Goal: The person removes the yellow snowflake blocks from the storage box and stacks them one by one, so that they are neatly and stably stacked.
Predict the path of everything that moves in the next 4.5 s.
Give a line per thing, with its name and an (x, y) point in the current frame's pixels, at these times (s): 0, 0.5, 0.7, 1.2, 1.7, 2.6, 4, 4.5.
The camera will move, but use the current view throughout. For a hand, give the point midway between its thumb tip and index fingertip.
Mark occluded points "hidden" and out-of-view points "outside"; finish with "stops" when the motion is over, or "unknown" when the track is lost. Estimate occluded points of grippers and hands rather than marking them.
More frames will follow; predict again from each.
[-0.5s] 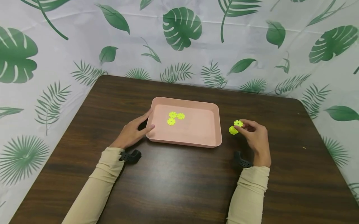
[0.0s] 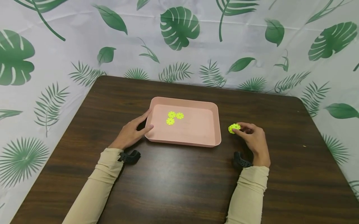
yellow snowflake block: (179, 116) (179, 116) (179, 116) (179, 116) (179, 116) (179, 116) (205, 113) (239, 123)
right hand: (237, 127) (236, 128) (236, 128) (237, 129) (218, 111) (180, 118) (205, 115) (239, 123)

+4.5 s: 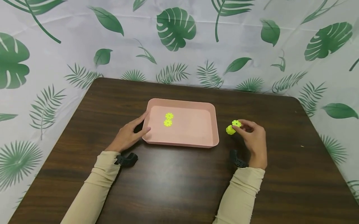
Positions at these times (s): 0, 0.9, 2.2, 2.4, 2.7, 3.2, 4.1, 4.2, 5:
yellow snowflake block: (237, 124) (233, 127) (230, 129) stops
yellow snowflake block: (168, 123) (168, 123) (168, 123) (168, 123) (168, 123) (167, 122) (167, 123) (167, 123) (186, 116)
right hand: (237, 124) (234, 127) (232, 119) (218, 113) (186, 111) (167, 123) (168, 123) (168, 123) (187, 118)

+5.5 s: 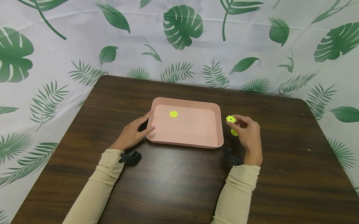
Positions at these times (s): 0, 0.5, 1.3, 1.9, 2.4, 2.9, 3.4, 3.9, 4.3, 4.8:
yellow snowflake block: (231, 119) (242, 128) (238, 128) stops
right hand: (231, 120) (243, 128) (239, 128) (239, 128) (241, 124) (196, 108) (173, 113) (172, 116) (172, 116) (175, 119)

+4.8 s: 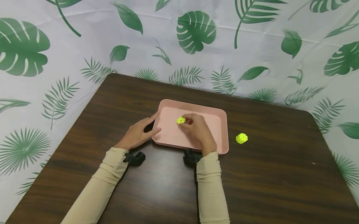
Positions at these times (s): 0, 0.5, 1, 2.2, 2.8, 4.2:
yellow snowflake block: (181, 121) (215, 119) (251, 132) (244, 135) stops
right hand: (182, 123) (216, 121) (252, 133) (242, 136) (241, 138) (239, 139)

